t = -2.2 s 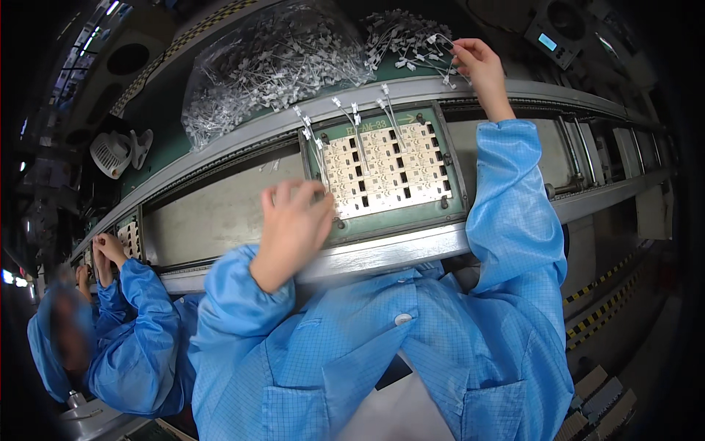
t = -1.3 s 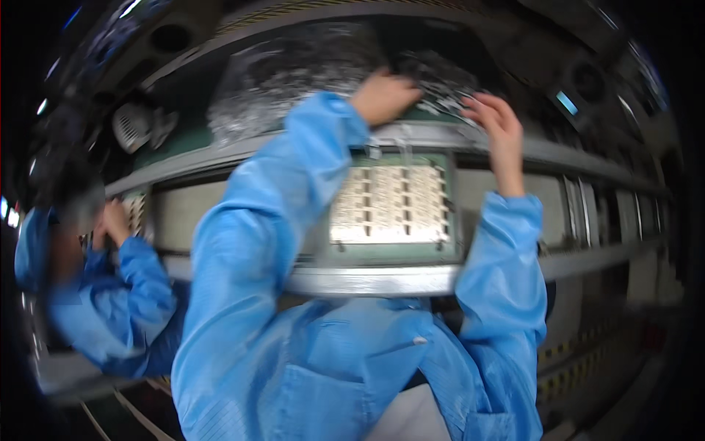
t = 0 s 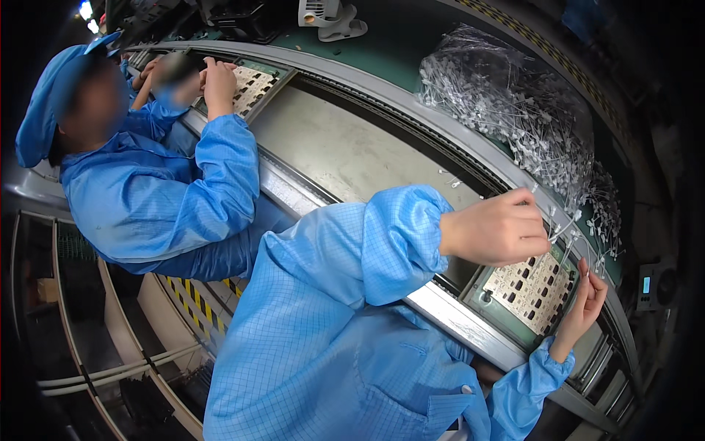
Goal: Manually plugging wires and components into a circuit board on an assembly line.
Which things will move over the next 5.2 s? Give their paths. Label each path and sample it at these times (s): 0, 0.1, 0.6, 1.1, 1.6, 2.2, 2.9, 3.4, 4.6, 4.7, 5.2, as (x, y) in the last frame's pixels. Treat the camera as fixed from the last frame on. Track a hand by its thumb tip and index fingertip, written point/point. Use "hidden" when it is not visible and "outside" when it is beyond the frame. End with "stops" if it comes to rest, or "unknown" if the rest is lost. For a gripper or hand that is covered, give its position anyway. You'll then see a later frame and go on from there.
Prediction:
white wire with connector: (579, 249) (580, 253) (543, 264) (535, 264) stops
white wire with connector: (563, 228) (566, 234) (558, 217) (555, 216) (554, 224) (552, 223) (501, 252) (500, 252) (521, 244) stops
white wire with connector: hidden hidden hidden hidden (601, 252) (600, 249) (606, 248) (604, 255) (610, 247) (600, 256) (587, 294)
left hand: (531, 251)/(538, 248) (533, 256)/(540, 254) (526, 234)/(542, 235) (521, 231)/(539, 233) (520, 242)/(537, 245) (520, 244)/(535, 246) (479, 275)/(488, 274) (478, 275)/(487, 274) (506, 264)/(517, 259) (551, 245)/(563, 239) (583, 245)/(586, 242)
right hand: (586, 281)/(587, 275) (589, 283)/(588, 276) (540, 292)/(541, 289) (522, 297)/(524, 293) (599, 263)/(605, 259) (606, 264)/(607, 259) (613, 265)/(611, 259) (614, 267)/(612, 260) (609, 269)/(607, 259) (594, 280)/(595, 272) (579, 307)/(581, 304)

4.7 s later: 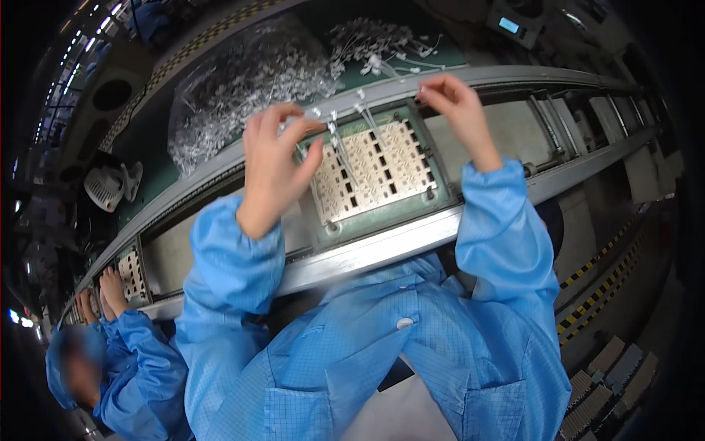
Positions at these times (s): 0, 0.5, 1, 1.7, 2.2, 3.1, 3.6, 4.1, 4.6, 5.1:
white wire with connector: (397, 75) (416, 112) (376, 129) (382, 131) stops
white wire with connector: hidden (402, 67) (387, 40) (304, 150) (317, 153) (347, 170) (347, 169) (351, 171) (351, 166) (354, 175)
left hand: (317, 143)/(318, 127) (398, 85)/(399, 79) (369, 56)/(372, 53) (299, 155)/(305, 146) (323, 194)/(322, 186) (356, 201)/(356, 198) (354, 209)/(356, 207) (357, 211)/(358, 206) (356, 205)/(357, 202) (356, 205)/(356, 203)
right hand: (423, 92)/(419, 86) (433, 126)/(434, 122) (399, 150)/(397, 150) (401, 159)/(402, 157) (436, 111)/(415, 107) (391, 47)/(381, 36) (378, 51)/(369, 38) (372, 41)/(382, 41) (381, 39)/(393, 43) (383, 39)/(396, 43)

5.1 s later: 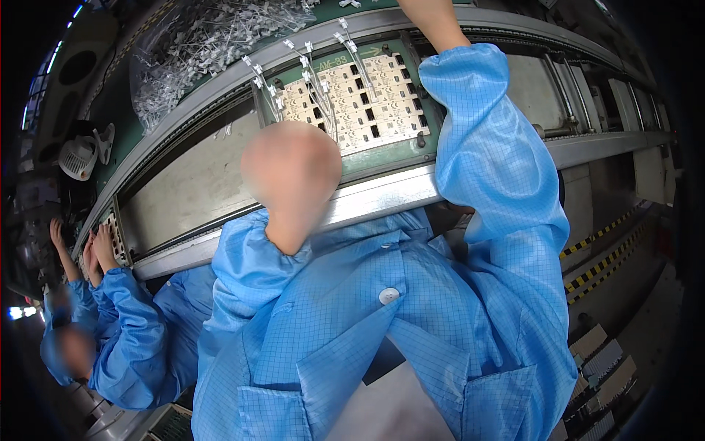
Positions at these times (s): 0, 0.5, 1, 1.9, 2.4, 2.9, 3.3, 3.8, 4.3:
white wire with connector: (327, 116) (326, 110) (328, 110) (323, 110) (323, 109) (322, 110) (307, 99) (318, 61) (320, 49)
left hand: (328, 150)/(328, 149) (327, 140)/(325, 140) (327, 145)/(327, 143) (335, 148)/(333, 141) (334, 144)/(331, 140) (334, 144)/(331, 140) (348, 144)/(342, 134) (349, 106)/(342, 98) (352, 89)/(348, 83)

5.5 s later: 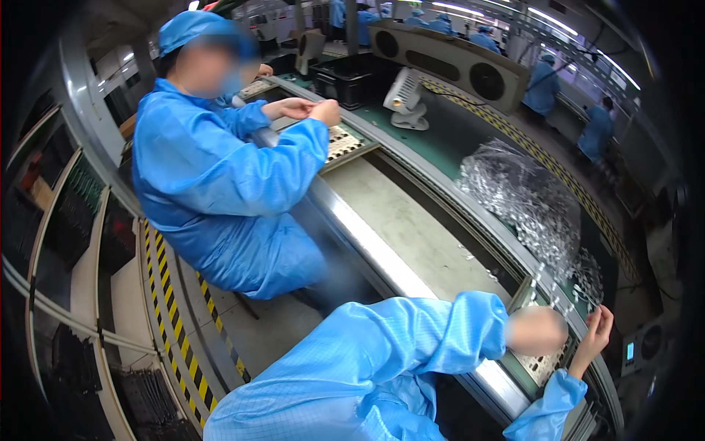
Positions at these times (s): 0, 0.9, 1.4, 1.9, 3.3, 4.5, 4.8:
white wire with connector: hidden (548, 338) (530, 333) (530, 332) hidden hidden hidden
white wire with connector: (590, 301) hidden hidden hidden hidden (595, 303) (580, 332)
left hand: (548, 349)/(548, 344) (528, 350)/(538, 348) (511, 348)/(517, 349) (509, 347)/(514, 346) (494, 360)/(504, 356) (298, 158)/(292, 125) (495, 305)/(509, 283)
right hand: (598, 311)/(598, 307) (609, 307)/(608, 312) (606, 307)/(607, 309) (608, 304)/(608, 305) (605, 310)/(607, 306) (610, 305)/(601, 313) (593, 326)/(587, 338)

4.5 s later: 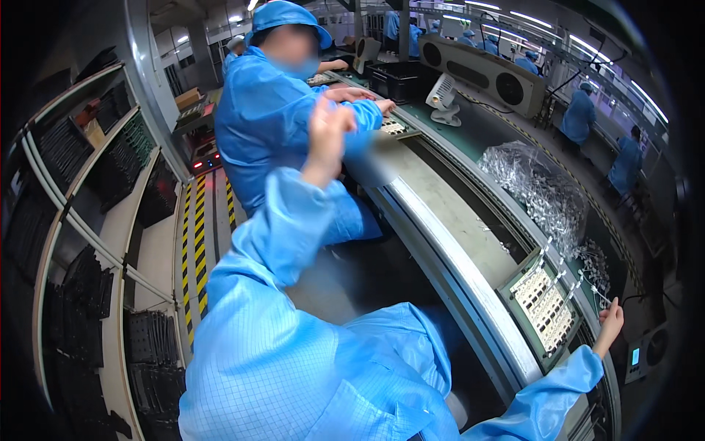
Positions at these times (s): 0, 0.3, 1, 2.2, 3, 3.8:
white wire with connector: (601, 297) (585, 322) (573, 347) (560, 324) (602, 296) (598, 301)
left hand: (351, 110)/(348, 90) (496, 246)/(508, 230) (533, 205)/(539, 202) (532, 240)/(538, 237) (528, 240)/(532, 238) (528, 244)/(531, 244)
right hand: (615, 298)/(607, 308) (598, 317)/(592, 329) (588, 328)/(585, 340) (579, 307)/(573, 317) (610, 312)/(606, 302) (608, 319)/(605, 308)

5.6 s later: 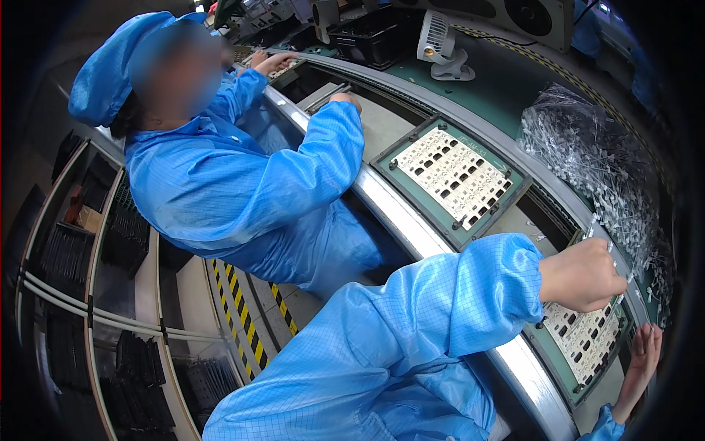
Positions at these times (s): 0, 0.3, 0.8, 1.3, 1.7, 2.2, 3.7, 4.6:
white wire with connector: (651, 310) (650, 310) (647, 313) (643, 317) (629, 318) (599, 331) stops
white wire with connector: hidden hidden hidden hidden hidden hidden (658, 313) (612, 344)
left hand: (602, 296)/(600, 291) (600, 297)/(596, 292) (599, 299)/(598, 291) (595, 292)/(605, 290) (597, 262)/(605, 264) (594, 240)/(604, 242) (595, 255)/(600, 253) (596, 255)/(603, 254)
right hand: (654, 342)/(653, 324) (651, 343)/(650, 323) (654, 344)/(654, 327) (643, 340)/(642, 336) (625, 339)/(627, 335) (589, 361)/(593, 361) (660, 325)/(662, 316) (605, 357)/(609, 352)

